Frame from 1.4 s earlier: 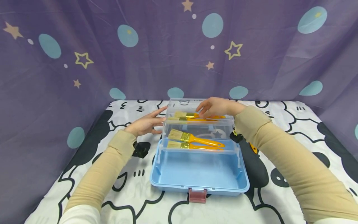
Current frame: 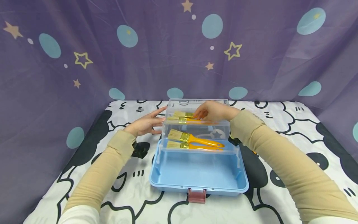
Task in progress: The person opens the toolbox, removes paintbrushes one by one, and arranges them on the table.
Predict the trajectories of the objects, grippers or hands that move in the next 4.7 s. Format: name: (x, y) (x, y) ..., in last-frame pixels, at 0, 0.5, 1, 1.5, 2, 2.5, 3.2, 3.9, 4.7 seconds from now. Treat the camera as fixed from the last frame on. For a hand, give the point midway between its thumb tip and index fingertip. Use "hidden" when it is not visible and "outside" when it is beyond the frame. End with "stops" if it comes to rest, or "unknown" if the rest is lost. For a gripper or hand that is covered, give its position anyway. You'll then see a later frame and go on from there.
narrow paintbrush with orange handle: (192, 121) (192, 121) (192, 120) (192, 120) (192, 120) (193, 118) (195, 113) (201, 107) (207, 107)
right hand: (194, 119) (193, 120) (194, 119) (194, 119) (194, 119) (194, 118) (196, 112) (203, 109) (209, 110)

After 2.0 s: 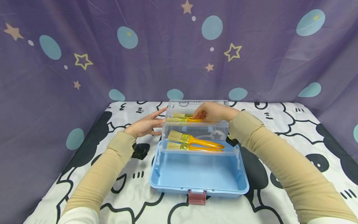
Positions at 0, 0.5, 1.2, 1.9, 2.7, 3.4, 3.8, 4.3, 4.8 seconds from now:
narrow paintbrush with orange handle: (192, 121) (193, 120) (195, 114) (201, 109) (207, 108) (217, 107) (222, 107) (229, 105) (240, 104)
right hand: (194, 120) (194, 119) (196, 113) (203, 111) (209, 111) (218, 110) (222, 110) (230, 108) (238, 106)

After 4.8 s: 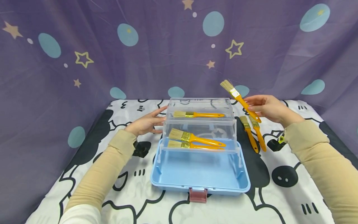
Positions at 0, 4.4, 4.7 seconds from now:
narrow paintbrush with orange handle: (242, 101) (269, 132) (269, 132)
right hand: (239, 104) (267, 135) unknown

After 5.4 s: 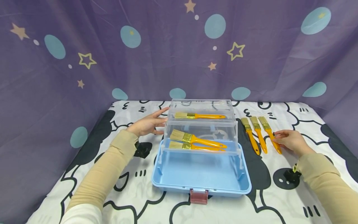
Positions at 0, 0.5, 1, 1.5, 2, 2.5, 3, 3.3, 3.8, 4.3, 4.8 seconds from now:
right hand: (269, 138) (269, 138) (270, 137) (269, 133) (262, 132) (258, 128) (255, 121) (254, 116) (252, 109) (244, 100) (233, 95)

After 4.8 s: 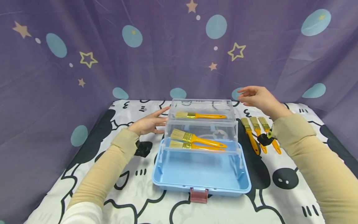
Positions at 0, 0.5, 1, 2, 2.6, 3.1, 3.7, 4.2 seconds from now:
right hand: (233, 95) (222, 95) (210, 104) (201, 115) (202, 117) stops

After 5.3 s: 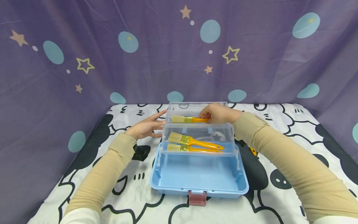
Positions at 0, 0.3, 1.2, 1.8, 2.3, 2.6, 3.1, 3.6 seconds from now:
narrow paintbrush with orange handle: (197, 120) (197, 116) (201, 107) (205, 101) (212, 101) (218, 101) (224, 105) (230, 105)
right hand: (198, 121) (198, 119) (202, 112) (205, 107) (212, 108) (217, 108) (222, 111) (230, 112)

